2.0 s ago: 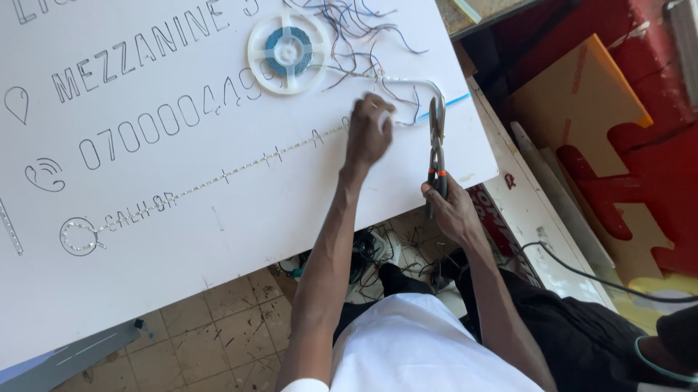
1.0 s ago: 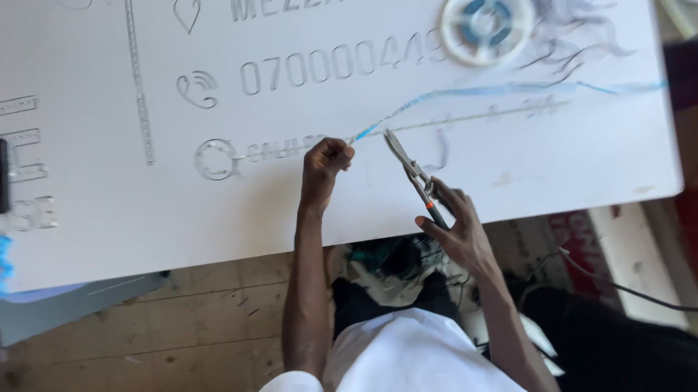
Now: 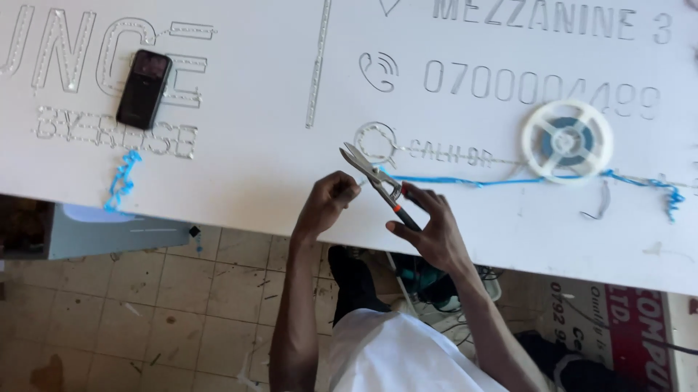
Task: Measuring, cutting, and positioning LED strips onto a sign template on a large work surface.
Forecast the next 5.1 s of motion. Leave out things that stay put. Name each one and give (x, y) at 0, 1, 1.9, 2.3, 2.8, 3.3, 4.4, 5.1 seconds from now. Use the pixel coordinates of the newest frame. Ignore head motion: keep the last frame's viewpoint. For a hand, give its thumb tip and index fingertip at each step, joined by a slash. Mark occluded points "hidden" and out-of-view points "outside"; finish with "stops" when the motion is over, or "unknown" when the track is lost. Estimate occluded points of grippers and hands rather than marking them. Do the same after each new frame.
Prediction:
metal snips with black and orange handles: (383, 187) (257, 58) stops
white plastic LED strip reel: (566, 142) (546, 90) (500, 172) (657, 145) stops
LED strip with blue backing: (420, 179) (350, 95) (406, 90) (402, 91) (402, 94) (463, 116) (574, 86) (541, 113)
left hand: (359, 190)/(358, 189) (308, 68)/(307, 70) (350, 116)/(351, 116) (346, 132)/(347, 135) (370, 130)/(372, 134) (361, 87)/(360, 95) (524, 135)/(529, 135) (448, 131)/(455, 125)
right hand: (384, 230)/(403, 185) (388, 121)/(383, 128) (454, 142)/(449, 157) (454, 145)/(449, 159) (452, 147)/(448, 162) (581, 154)/(586, 161) (540, 136)/(517, 101) unknown

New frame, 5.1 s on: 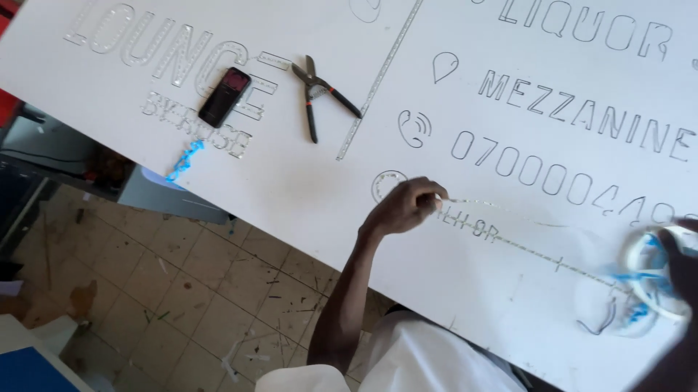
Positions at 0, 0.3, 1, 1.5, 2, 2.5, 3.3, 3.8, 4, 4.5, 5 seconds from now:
white plastic LED strip reel: (665, 272) (665, 272) (665, 272) (665, 272) (665, 272) outside outside stops
LED strip with blue backing: (523, 211) (493, 200) (530, 172) (571, 197) (536, 200) (606, 228) (521, 183) (513, 187) (515, 187) (525, 196) (532, 201)
left hand: (437, 202)/(445, 199) (483, 202)/(498, 178) (496, 163)/(499, 154) (488, 163)/(494, 169) (467, 173)/(471, 157) (528, 199)/(528, 199) (444, 156)/(441, 144) (437, 157)/(431, 142) (438, 158)/(431, 148) (449, 174)/(445, 165) (452, 177)/(446, 172)

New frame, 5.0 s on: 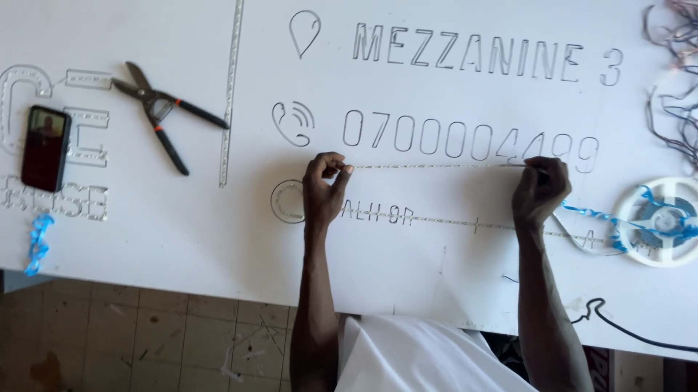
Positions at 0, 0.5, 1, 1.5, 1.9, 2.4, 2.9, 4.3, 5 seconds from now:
LED strip with blue backing: (438, 166) (440, 156) (429, 148) (431, 148) (432, 143) (443, 145) (441, 146) (440, 145) (473, 151)
left hand: (349, 166)/(343, 160) (348, 151)/(342, 146) (340, 135)/(336, 129) (339, 136)/(329, 124) (346, 144)/(354, 136) (383, 156)/(363, 132) (383, 157)/(363, 134) (413, 162)/(383, 138) (487, 182)/(457, 147)
right hand: (533, 172)/(527, 165) (529, 168)/(523, 161) (516, 163)/(511, 157) (519, 160)/(513, 153) (512, 160)/(510, 156) (512, 156)/(513, 154) stops

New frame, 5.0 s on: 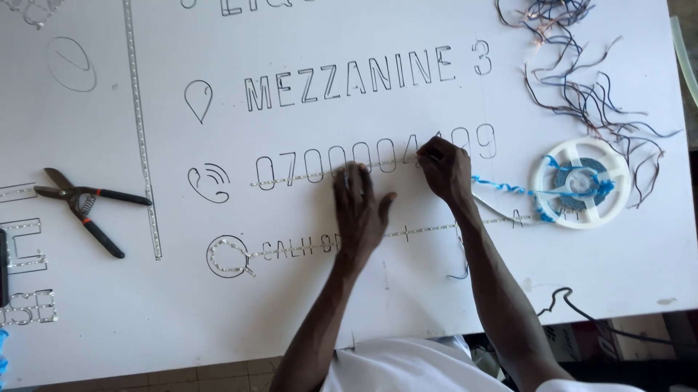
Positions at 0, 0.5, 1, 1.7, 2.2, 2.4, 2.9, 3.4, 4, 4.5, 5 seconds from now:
white plastic LED strip reel: (580, 183) (580, 183) (580, 183) (580, 183) (580, 183) (598, 182) (602, 178) (621, 146) (454, 65) (245, 46) (304, 77)
LED strip with blue backing: (382, 166) (372, 167) (393, 162) (422, 160) (435, 161) (450, 155) (461, 162) (521, 173) (469, 141) (445, 118) (451, 119)
left hand: (398, 192)/(363, 167) (450, 191)/(418, 157) (448, 191)/(423, 156) (467, 188)/(445, 155) (516, 189)/(494, 150) (512, 185)/(494, 150) (522, 158)/(529, 139) (566, 162)/(593, 108) (465, 98)/(452, 79) (260, 68)/(248, 67) (312, 92)/(296, 89)
right hand: (423, 158)/(419, 154) (425, 160)/(421, 155) (464, 154)/(459, 147) (517, 151)/(515, 145) (520, 147)/(520, 141) (615, 122)/(614, 116) (542, 192)/(562, 176) (554, 184)/(560, 178) (485, 141)/(481, 140) (538, 144)/(551, 123) (378, 142)/(368, 143)

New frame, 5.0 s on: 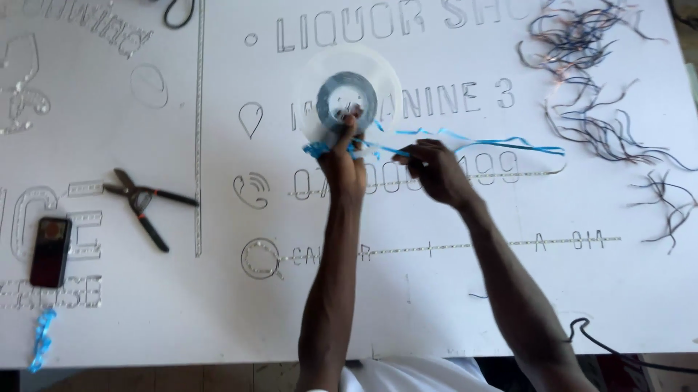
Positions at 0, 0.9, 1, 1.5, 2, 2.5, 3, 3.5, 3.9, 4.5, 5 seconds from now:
white plastic LED strip reel: (347, 101) (265, 131) stops
LED strip with blue backing: (474, 143) (472, 173) (485, 177) (473, 162) (511, 135) (511, 133) (526, 133) (522, 165) (515, 169) (518, 168) (512, 157)
left hand: (352, 114)/(338, 112) (390, 159)/(388, 146) (480, 182)/(487, 153) (560, 149)/(547, 153) (508, 119)/(499, 131) (505, 110)/(495, 124) (514, 135)/(531, 114) (521, 167)/(523, 166) (518, 166)/(518, 166) (519, 167)/(517, 165) (501, 137)/(501, 141)
right hand: (406, 161)/(397, 162) (570, 177)/(578, 161) (573, 176)/(571, 161) (568, 167)/(581, 152) (529, 165)/(533, 158) (522, 169)/(524, 164) (530, 176)/(539, 161) (535, 171)/(550, 163) (514, 174)/(531, 164) (522, 175)/(520, 171) (525, 182)/(518, 169)

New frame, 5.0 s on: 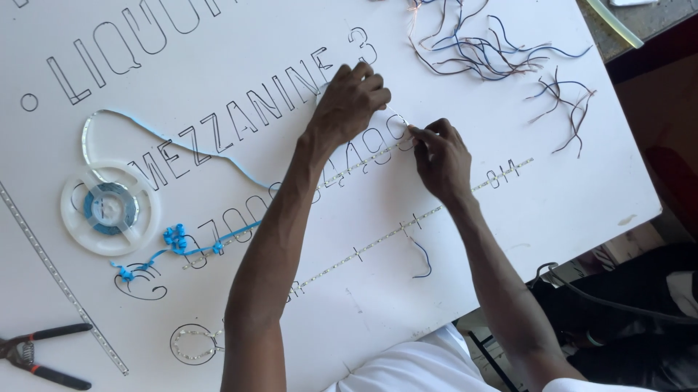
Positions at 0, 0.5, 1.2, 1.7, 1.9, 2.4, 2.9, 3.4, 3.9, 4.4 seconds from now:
LED strip with blue backing: (397, 118) (396, 123) (400, 123) (398, 123) (398, 123) (396, 121) (397, 119) (398, 120) (388, 135) (319, 156)
left hand: (378, 98)/(379, 103) (385, 124)/(391, 119) (385, 127)/(394, 119) (389, 129)/(397, 126) (390, 131)/(398, 126) (394, 132)/(400, 124) (393, 131)/(399, 122) (393, 132)/(400, 121) (389, 135)/(382, 130) (241, 186)/(247, 184)
right hand: (420, 140)/(409, 128) (408, 120)/(407, 118) (414, 125)/(410, 119) (410, 127)/(404, 121) (410, 127)/(404, 121) (408, 121)/(401, 116) (406, 116)/(407, 115) stops

